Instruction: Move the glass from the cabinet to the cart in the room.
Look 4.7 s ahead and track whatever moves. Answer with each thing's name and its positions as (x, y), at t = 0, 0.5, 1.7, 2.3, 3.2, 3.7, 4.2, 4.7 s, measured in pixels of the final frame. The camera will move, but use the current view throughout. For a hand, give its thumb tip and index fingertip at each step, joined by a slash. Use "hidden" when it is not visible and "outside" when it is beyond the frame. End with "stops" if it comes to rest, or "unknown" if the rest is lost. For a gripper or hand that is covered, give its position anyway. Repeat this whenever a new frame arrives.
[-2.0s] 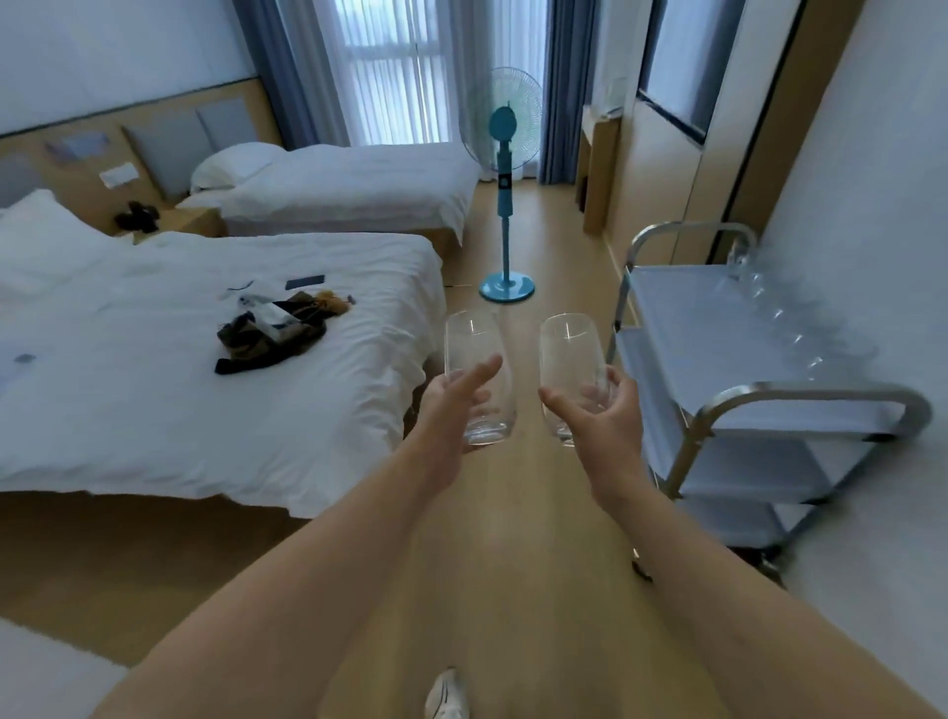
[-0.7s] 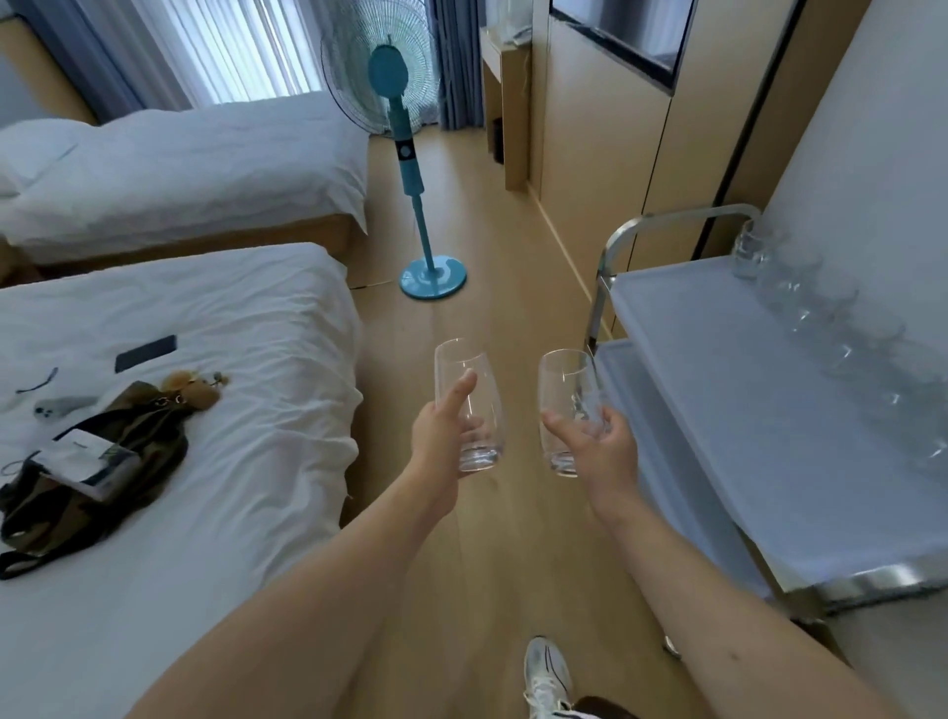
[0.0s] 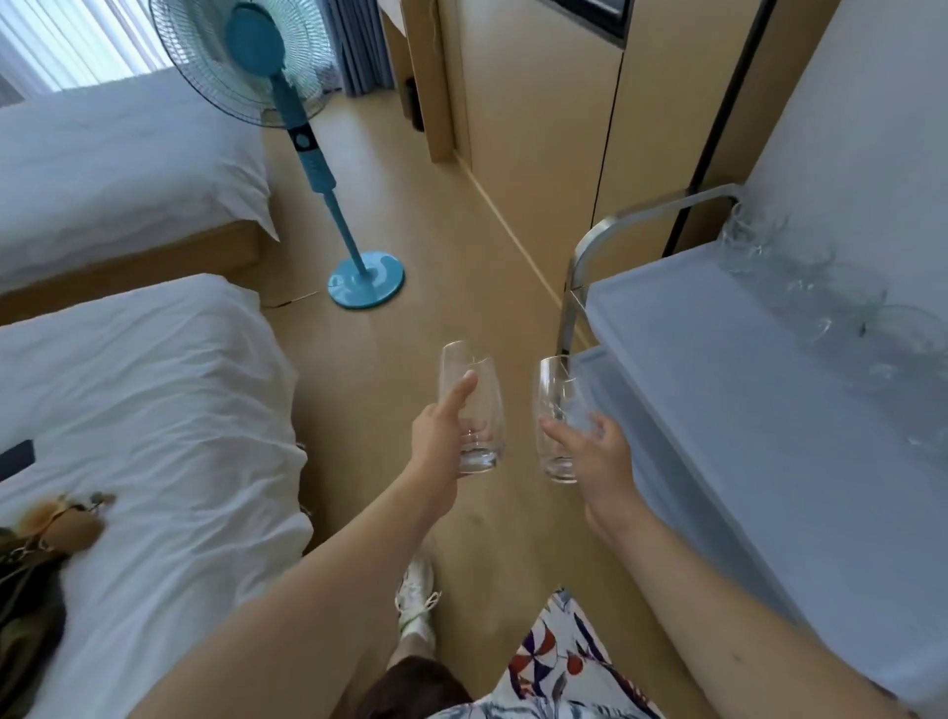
tall clear glass tumbler: (471, 408) (459, 321) (551, 388) (596, 389) (643, 403) (657, 407) stops
tall clear glass tumbler: (564, 418) (528, 354) (586, 428) (625, 425) (681, 451) (728, 451) (791, 432) (815, 429)
left hand: (484, 378)/(477, 404) (474, 300)/(474, 336) (563, 384)/(551, 400) (605, 381)/(603, 393) (654, 412)/(657, 392) (654, 428)/(672, 394) stops
right hand: (548, 419)/(582, 411) (512, 353)/(532, 358) (576, 421)/(589, 436) (613, 417)/(640, 429) (660, 441)/(692, 457) (689, 444)/(737, 453) (747, 423)/(806, 435) (770, 419)/(824, 440)

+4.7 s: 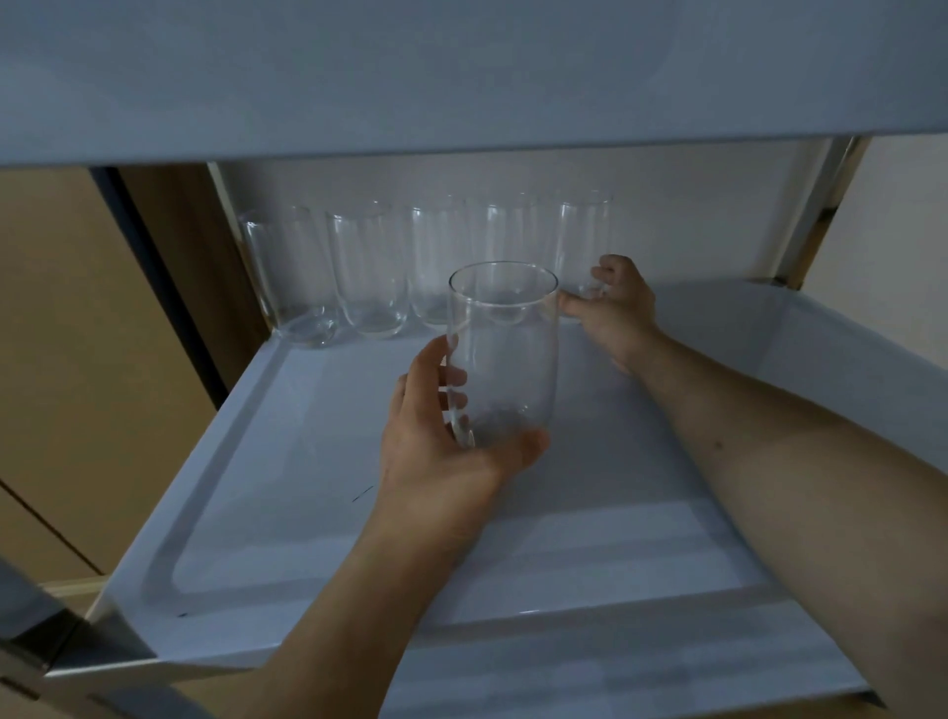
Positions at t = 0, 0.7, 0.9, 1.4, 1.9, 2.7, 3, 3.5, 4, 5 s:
tall clear glass tumbler: (504, 359) (526, 354) (552, 347) (667, 276) (650, 256) (643, 252) (638, 252) hidden hidden hidden
left hand: (550, 443)/(474, 333) (556, 438)/(494, 350) (569, 465)/(489, 356) (612, 475)/(572, 413) (611, 475)/(572, 410) (605, 475)/(570, 419) (614, 476)/(573, 425) (601, 465)/(551, 441) (742, 676)/(510, 509) unknown
right hand: (547, 291)/(599, 259) (531, 382)/(533, 308) (534, 394)/(558, 304) (636, 285)/(683, 237) (618, 261)/(671, 222) (611, 258)/(689, 218) (612, 327)/(665, 267) (663, 472)/(685, 421) outside/(869, 464) unknown

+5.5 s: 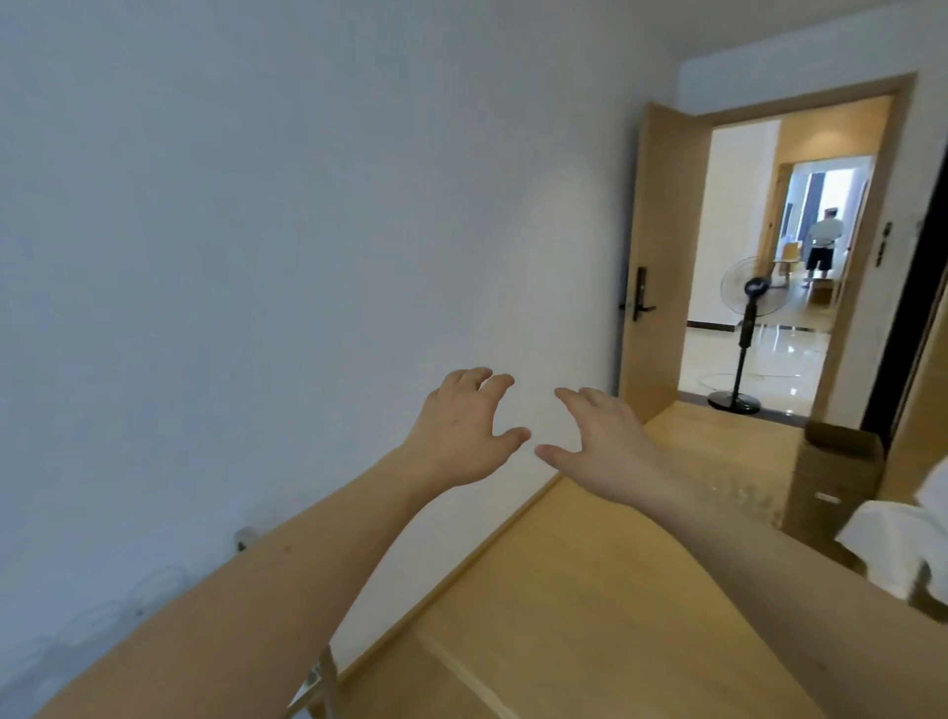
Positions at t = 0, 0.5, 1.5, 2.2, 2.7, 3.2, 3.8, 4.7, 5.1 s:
left hand: (525, 424)/(507, 372) (626, 408)/(619, 366) (691, 358)/(699, 330) (849, 381)/(861, 359) (944, 394)/outside outside outside outside outside
right hand: (533, 441)/(560, 385) (633, 422)/(657, 381) (690, 368)/(717, 347) (853, 389)/(898, 379) (939, 410)/outside outside outside outside outside

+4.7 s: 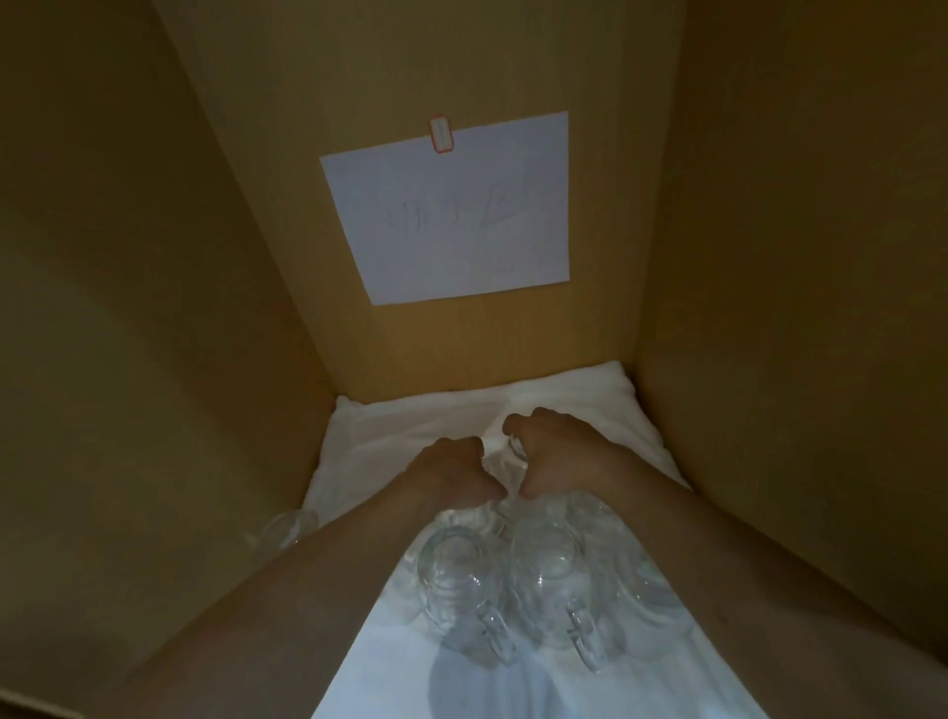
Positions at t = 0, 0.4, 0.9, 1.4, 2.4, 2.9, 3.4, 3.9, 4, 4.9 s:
clear glass mug with handle: (490, 477) (456, 429) (339, 330) (238, 498) hidden hidden hidden hidden hidden hidden
tall clear glass tumbler: (526, 449) (540, 428) (531, 359) (608, 555) hidden hidden hidden hidden hidden hidden
left hand: (502, 491)/(479, 457) (477, 439)/(452, 397) (318, 313)/(286, 313) (147, 435)/(296, 427) unknown
right hand: (526, 494)/(510, 439) (509, 473)/(525, 380) (514, 383)/(565, 374) (661, 706)/(612, 525) unknown

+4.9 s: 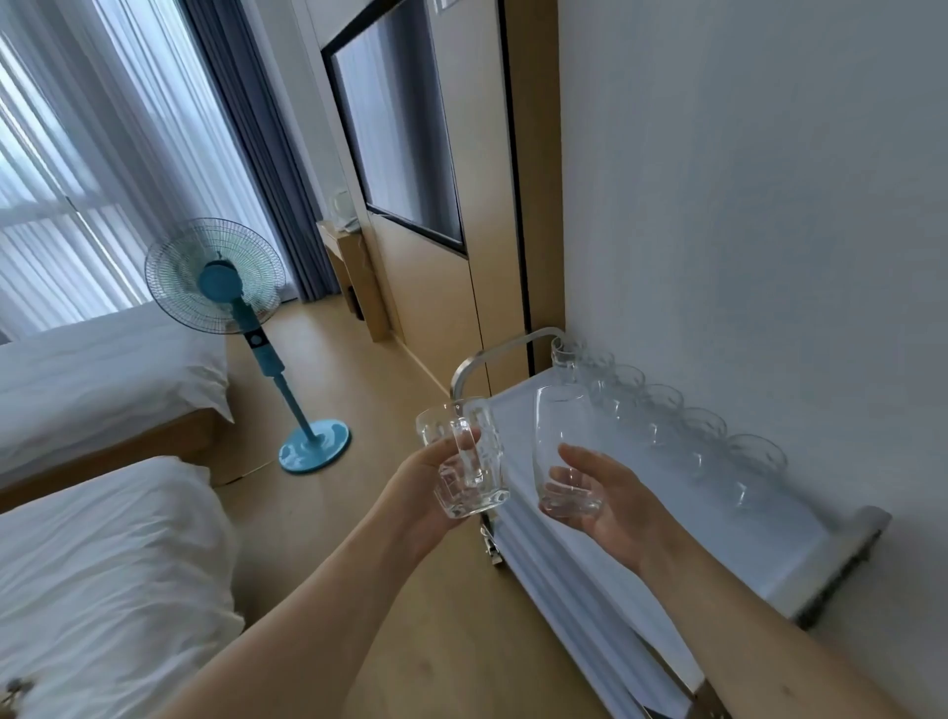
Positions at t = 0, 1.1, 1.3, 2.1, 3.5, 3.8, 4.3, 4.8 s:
clear glass mug with handle: (464, 458) (470, 408) (484, 398) (529, 387) (555, 381) stops
tall clear glass tumbler: (567, 452) (498, 397) (514, 376) (572, 376) (501, 379) (459, 394) (429, 438) (454, 494)
left hand: (485, 442)/(487, 446) (461, 378)/(473, 392) (477, 373)/(483, 381) (541, 376)/(526, 362) (507, 390)/(512, 371) (470, 419)/(485, 403) (422, 457)/(438, 441) (439, 496)/(455, 479)
right hand: (554, 454)/(560, 465) (486, 393)/(500, 409) (504, 373)/(514, 390) (560, 381)/(575, 382) (481, 380)/(514, 392) (440, 393)/(473, 410) (410, 440)/(443, 449) (433, 496)/(469, 502)

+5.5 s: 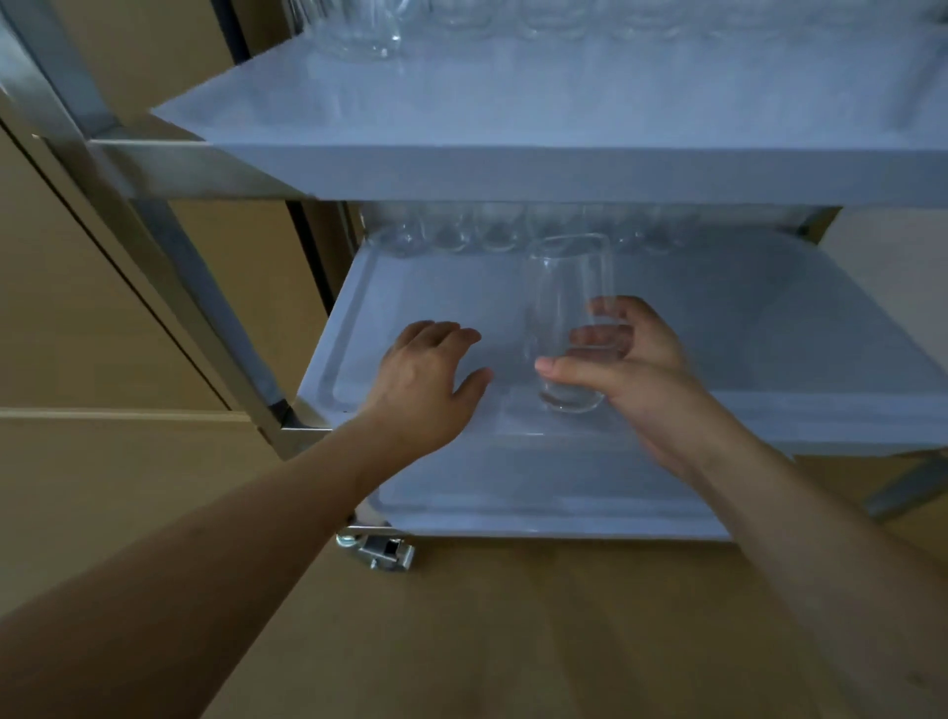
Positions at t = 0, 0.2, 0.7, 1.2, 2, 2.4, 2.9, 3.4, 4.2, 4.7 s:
tall clear glass tumbler: (572, 323) (606, 322) (730, 302) (757, 261) (744, 204) (733, 201) (733, 201) (733, 201) hidden hidden
left hand: (478, 372)/(464, 337) (516, 356)/(506, 319) (644, 341)/(634, 312) (685, 339)/(650, 328) (686, 338)/(652, 330) (686, 338)/(650, 329) (675, 338)/(650, 326) (680, 339)/(649, 332) outside unknown
right hand: (528, 375)/(579, 308) (564, 362)/(616, 306) (682, 338)/(741, 293) (713, 289)/(773, 258) (706, 226)/(761, 218) (696, 235)/(754, 229) (709, 267)/(735, 258) (734, 369)/(739, 351) outside unknown

